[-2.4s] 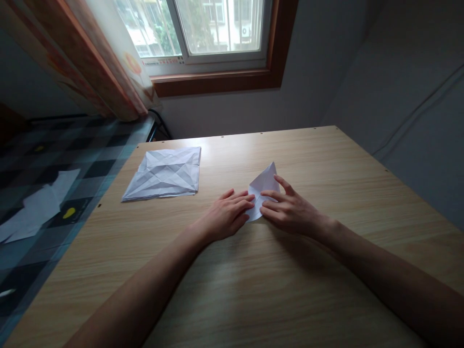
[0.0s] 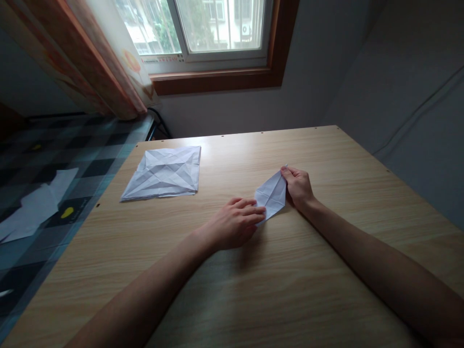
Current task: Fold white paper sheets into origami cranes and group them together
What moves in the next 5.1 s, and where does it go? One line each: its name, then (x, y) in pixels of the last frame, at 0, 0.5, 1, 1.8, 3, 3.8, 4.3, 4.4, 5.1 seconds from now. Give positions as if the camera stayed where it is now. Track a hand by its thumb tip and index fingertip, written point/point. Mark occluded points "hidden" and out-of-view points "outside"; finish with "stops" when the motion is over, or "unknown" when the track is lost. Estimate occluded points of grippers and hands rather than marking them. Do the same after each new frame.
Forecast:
partly folded white paper crane: (270, 197) (257, 192) (253, 201) (250, 201) (255, 202) (254, 209) (253, 208) (253, 209) (254, 215)
left hand: (254, 226)/(267, 221) (254, 218)/(257, 208) (244, 211)/(252, 199) (252, 217)/(247, 192) (255, 229)/(246, 202) (240, 203)/(243, 203) (237, 208)/(242, 204) (235, 208)/(241, 203) (238, 208)/(242, 210)
right hand: (281, 165)/(282, 179) (266, 192)/(262, 183) (261, 203)/(257, 197) (259, 203)/(253, 191) (270, 199)/(263, 191) (268, 202)/(258, 191) (269, 202)/(259, 191) (269, 202)/(259, 191) (270, 211)/(260, 207)

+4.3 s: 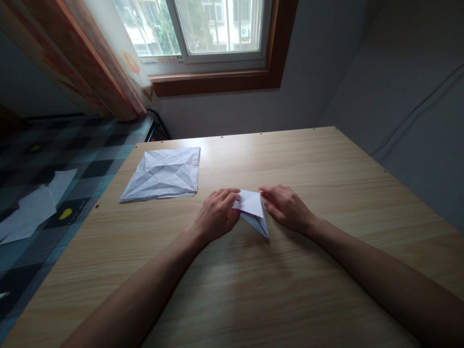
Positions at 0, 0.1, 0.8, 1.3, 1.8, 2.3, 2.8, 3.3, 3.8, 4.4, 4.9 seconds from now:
partly folded white paper crane: (252, 209) (252, 210) (253, 216) (252, 213) (253, 215) (253, 213) (253, 206) (252, 205) (279, 174) (254, 206) (253, 205)
left hand: (236, 209)/(241, 204) (234, 208)/(240, 204) (237, 208)/(241, 210) (242, 205)/(235, 210) (249, 218)/(248, 206) (254, 229)/(248, 199) (248, 215)/(239, 200) (241, 202)/(236, 206) (237, 196)/(234, 195) (246, 210)/(249, 207) (241, 205)/(242, 199)
right hand: (267, 203)/(258, 192) (268, 203)/(257, 192) (269, 212)/(259, 207) (261, 205)/(266, 210) (258, 208)/(258, 206) (260, 209)/(260, 198) (261, 212)/(264, 187) (260, 208)/(261, 190) (282, 183)/(286, 184) (271, 204)/(260, 205) (263, 203)/(261, 196)

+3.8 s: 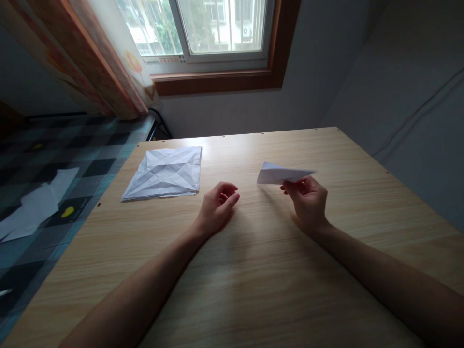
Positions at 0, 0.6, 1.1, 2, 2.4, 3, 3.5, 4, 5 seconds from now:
partly folded white paper crane: (281, 174) (255, 206) stops
left hand: (239, 196)/(236, 194) (248, 209)/(251, 207) (243, 205)/(244, 199) (239, 207)/(246, 210) (259, 225)/(245, 213) (244, 213)/(253, 207) (239, 209)/(253, 208) (227, 207)/(247, 208) (253, 221)/(249, 220)
right hand: (285, 183)/(288, 184) (273, 204)/(262, 205) (264, 203)/(262, 195) (271, 204)/(264, 208) (264, 214)/(257, 209) (259, 220)/(262, 214) (264, 214)/(260, 213) (275, 205)/(270, 211) (264, 220)/(267, 221)

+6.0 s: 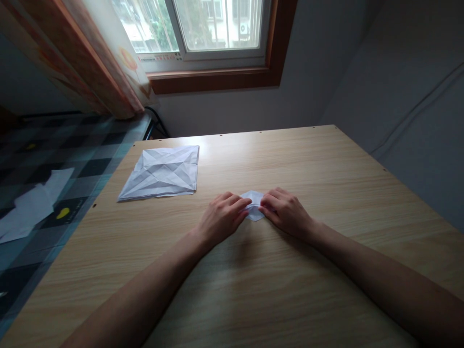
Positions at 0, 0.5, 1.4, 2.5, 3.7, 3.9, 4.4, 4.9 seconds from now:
right hand: (260, 208)/(263, 210) (260, 211)/(251, 211) (275, 214)/(270, 221) (264, 199)/(255, 193) (264, 206)/(255, 208) (263, 210)/(255, 209) (273, 210)/(268, 214) (274, 202)/(269, 202)

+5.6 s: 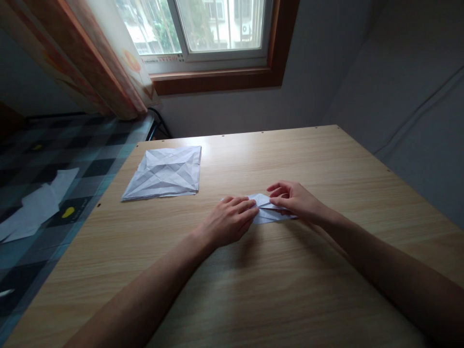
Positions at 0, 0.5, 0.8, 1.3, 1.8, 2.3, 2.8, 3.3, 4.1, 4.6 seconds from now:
partly folded white paper crane: (263, 207) (263, 200) (260, 194) (256, 203) stops
left hand: (253, 219)/(258, 213) (251, 216)/(255, 205) (250, 212)/(254, 188) (251, 214)/(253, 212) (250, 210)/(247, 214) (248, 205)/(245, 209) (248, 206)/(244, 208) (250, 209)/(248, 210) (250, 208)/(247, 210) (251, 209)/(255, 207)
right hand: (271, 202)/(268, 194) (276, 203)/(265, 194) (279, 194)/(270, 195) (272, 213)/(262, 214) (263, 210)/(267, 213) (263, 205)/(265, 210) (262, 204)/(265, 211) (266, 209)/(264, 212) (263, 206)/(269, 213) (262, 206)/(267, 210)

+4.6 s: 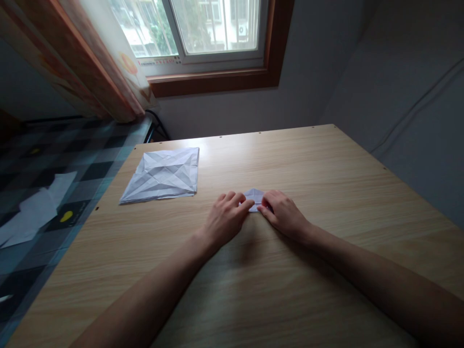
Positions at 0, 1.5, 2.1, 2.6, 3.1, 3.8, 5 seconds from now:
left hand: (249, 210)/(252, 207) (249, 216)/(257, 208) (250, 215)/(258, 208) (251, 217)/(257, 208) (250, 217)/(256, 209) (247, 217)/(254, 211) (251, 201)/(249, 191)
right hand: (260, 206)/(265, 210) (276, 199)/(269, 202) (263, 198)/(257, 199) (264, 200)/(259, 203) (261, 208)/(250, 204) (269, 202)/(267, 199) (257, 193)/(257, 190)

